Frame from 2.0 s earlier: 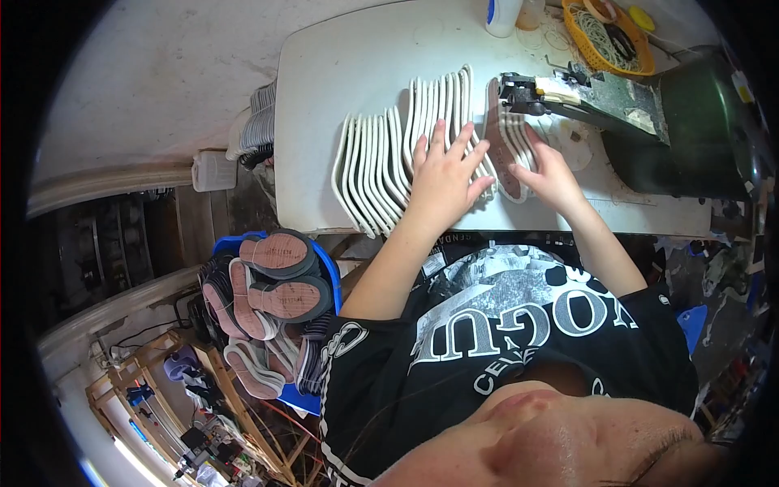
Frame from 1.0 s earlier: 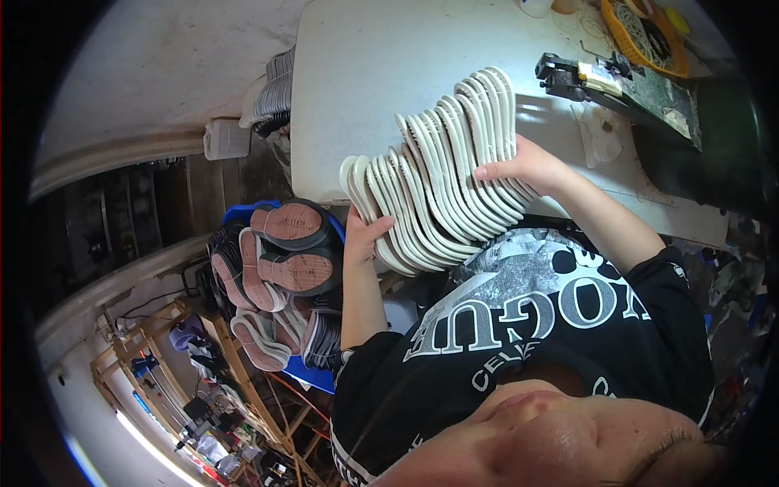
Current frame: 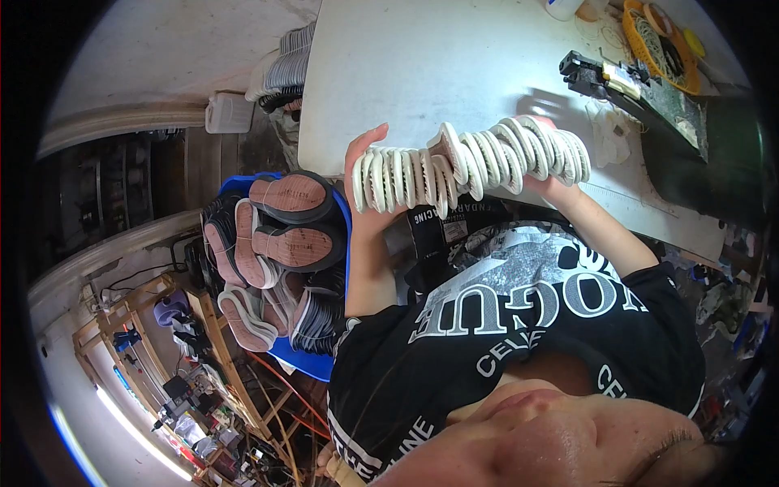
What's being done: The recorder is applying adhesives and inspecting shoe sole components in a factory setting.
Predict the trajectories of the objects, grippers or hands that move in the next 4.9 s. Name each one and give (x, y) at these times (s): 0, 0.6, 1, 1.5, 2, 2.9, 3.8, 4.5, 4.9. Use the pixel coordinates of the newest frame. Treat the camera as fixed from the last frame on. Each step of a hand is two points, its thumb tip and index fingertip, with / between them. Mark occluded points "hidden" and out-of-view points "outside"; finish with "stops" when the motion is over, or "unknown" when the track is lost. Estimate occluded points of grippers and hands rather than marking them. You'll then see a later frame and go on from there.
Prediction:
stack of white-edged insoles: (469, 164) (465, 169) (461, 168) (473, 162) (483, 158) (438, 119) (454, 104) stops
single pink insole with white edging: hidden hidden hidden hidden hidden hidden (531, 143) (533, 152) (558, 170)
left hand: (429, 194)/(376, 133) (431, 194)/(379, 135) (436, 197)/(377, 134) (427, 199)/(371, 137) (416, 184)/(363, 133) (382, 89)/(356, 84) (509, 141)/(504, 116) (494, 105)/(490, 80) (559, 152)/(528, 72)

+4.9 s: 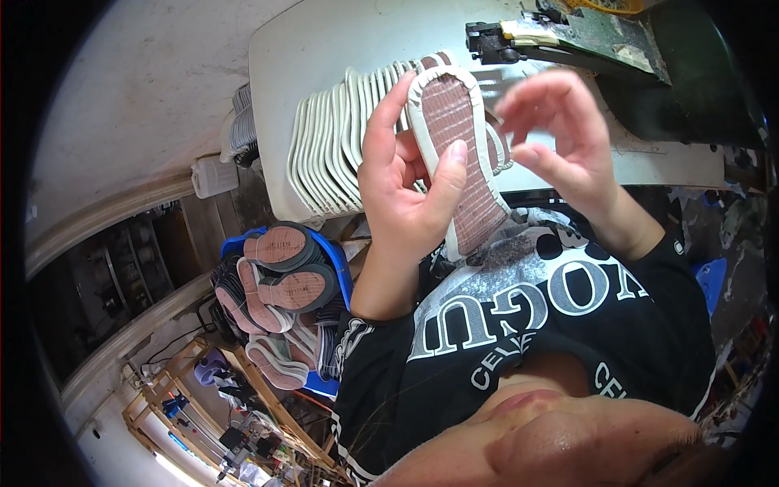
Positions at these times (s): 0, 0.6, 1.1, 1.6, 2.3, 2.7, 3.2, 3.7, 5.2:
single pink insole with white edging: (460, 164) (464, 185) (448, 206) (380, 203) (372, 182) (423, 115) (466, 147) (475, 156) (479, 153)
white glue bottle with blue cap: outside outside outside outside outside outside (387, 31) stops
left hand: (456, 146)/(393, 77) (465, 177)/(421, 95) (446, 171)/(423, 107) (324, 162)/(315, 137) (321, 157)/(303, 133) (388, 107)/(329, 68) (437, 135)/(368, 74) (448, 141)/(370, 77) (445, 135)/(369, 71)
right hand: (514, 153)/(516, 101) (494, 100)/(492, 83) (468, 121)/(466, 110) outside outside (405, 8)/outside (464, 12)/(351, 24) (462, 16)/(353, 32) (457, 11)/(347, 26)

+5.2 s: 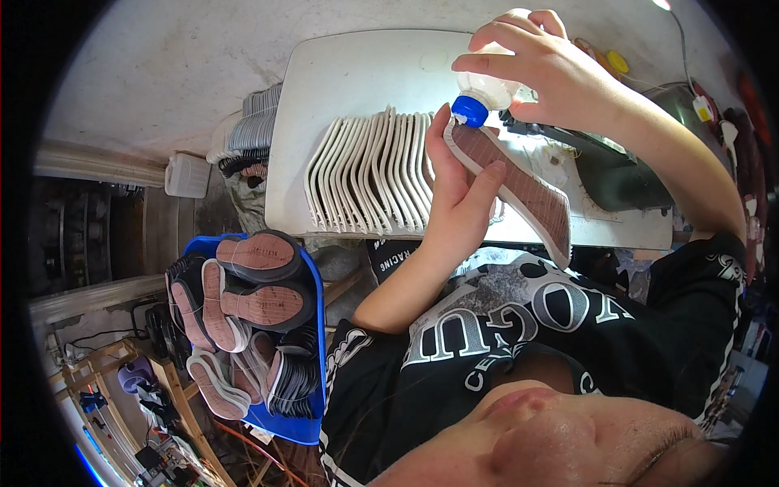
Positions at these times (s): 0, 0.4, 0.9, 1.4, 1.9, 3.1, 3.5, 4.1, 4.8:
single pink insole with white edging: (515, 186) (515, 184) (488, 183) (464, 184) (470, 191) (503, 199) (502, 197) (507, 192) (504, 189)
white glue bottle with blue cap: (487, 88) (484, 88) (492, 43) (500, 46) (502, 52) stops
left hand: (498, 168)/(449, 108) (497, 166)/(450, 108) (459, 162)/(423, 116) (427, 154)/(403, 121) (430, 143)/(422, 121) (476, 131)/(484, 133) (480, 136)/(490, 131) (494, 143)/(494, 120) (452, 143)/(455, 126)
right hand: (524, 91)/(463, 71) (519, 96)/(459, 66) (497, 46)/(496, 21) (505, 50)/(521, 41) (504, 221)/(491, 196) (522, 233)/(509, 217) stops

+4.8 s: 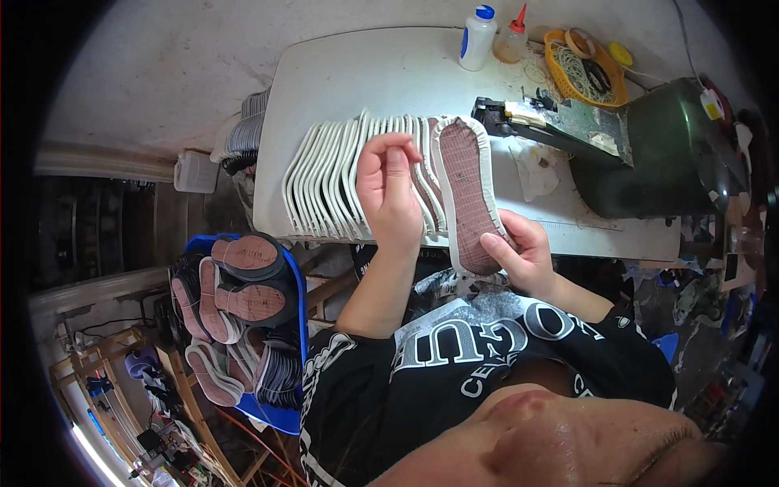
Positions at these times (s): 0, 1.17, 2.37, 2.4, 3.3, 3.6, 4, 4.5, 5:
stack of white-edged insoles: (347, 174) (347, 174) (347, 174) (347, 174) (347, 174) (347, 174) (347, 174) (367, 175) (378, 177)
single pink insole with white edging: (467, 195) (478, 213) (480, 215) (480, 215) (451, 210) (497, 227) (490, 181) (446, 186) (455, 175)
left hand: (398, 150)/(402, 131) (482, 204)/(486, 185) (480, 220)/(473, 197) (479, 220)/(472, 198) (454, 200)/(448, 183) (458, 177)/(456, 168) (457, 193)/(456, 174) (359, 109)/(357, 99) (409, 113)/(402, 100)
right hand: (485, 242)/(473, 219) (524, 167)/(502, 184) (524, 203)/(507, 209) (523, 206)/(508, 210) (476, 266)/(464, 210) (526, 257)/(525, 250) (496, 206)/(497, 204) (424, 169)/(422, 167) (446, 164)/(447, 161)

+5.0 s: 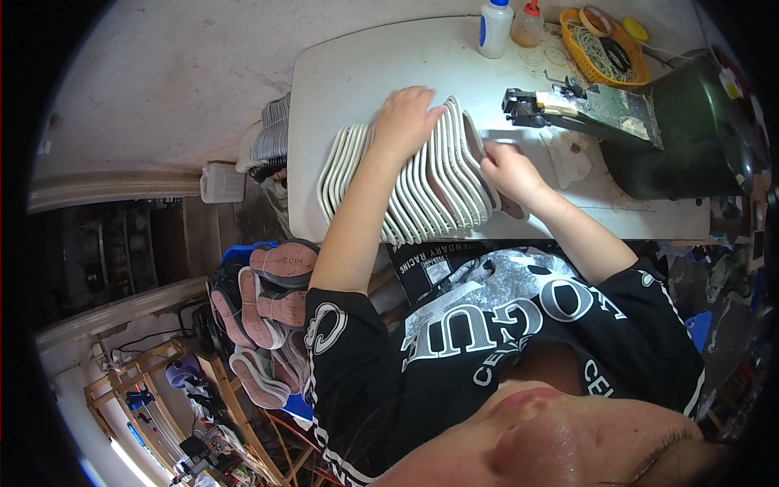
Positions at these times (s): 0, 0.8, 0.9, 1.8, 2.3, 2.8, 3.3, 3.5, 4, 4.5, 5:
stack of white-edged insoles: (411, 177) (410, 175) (416, 174) (406, 175) (452, 211) (469, 231) (463, 223) (465, 231) (452, 227) (456, 218) (456, 218)
thin rubber band: (435, 55) hidden hidden hidden hidden hidden hidden hidden hidden (449, 100) (487, 140)
left hand: (436, 110)/(426, 97) (448, 78)/(440, 75) (434, 66)/(429, 57) (373, 164)/(334, 161) (457, 171)/(427, 142) (453, 165)/(434, 139) (445, 180)/(405, 140) (447, 183)/(411, 150) (433, 89)/(428, 77) (440, 86)/(441, 85) (471, 123)/(465, 137)
right hand: (480, 158)/(480, 155) (454, 186)/(470, 142) (450, 188)/(467, 144) (470, 161)/(470, 169) (486, 229)/(470, 252) (477, 172)/(471, 143) (473, 179)/(471, 144) (460, 179)/(460, 147) (452, 181)/(455, 157) (464, 163)/(476, 122) (495, 149)/(495, 147)

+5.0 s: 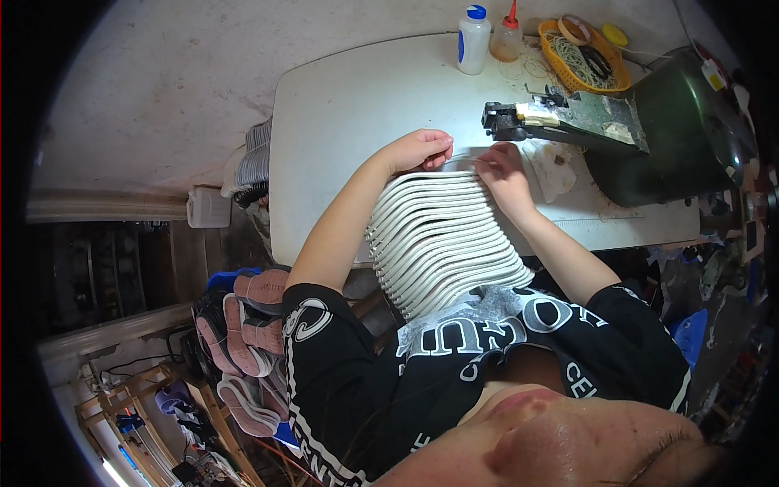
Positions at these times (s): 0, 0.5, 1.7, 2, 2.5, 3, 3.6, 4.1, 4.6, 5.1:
stack of white-edged insoles: (441, 241) (441, 241) (415, 253) (416, 242) (415, 263) (414, 271) (396, 200) (403, 193) (352, 245) (268, 310)
thin rubber band: (464, 155) (472, 171) hidden hidden (397, 480) (397, 480) (334, 371) (329, 337) (236, 444) hidden
left hand: (452, 142)/(447, 157) (440, 163)/(442, 159) (393, 191)/(387, 198) (385, 181)/(379, 193) (367, 215)/(365, 224) (369, 222)/(361, 230) (350, 195)/(342, 197) (353, 199)/(347, 197) (325, 273)/(311, 255) (300, 373)/(246, 360)
right hand: (477, 167)/(478, 166) (505, 176)/(504, 180) (529, 248)/(526, 221) (512, 209)/(518, 206) (481, 223)/(477, 229) (477, 235)/(494, 246) (445, 132)/(441, 121) (466, 134)/(464, 123) (430, 210)/(412, 164) (342, 254)/(311, 220)

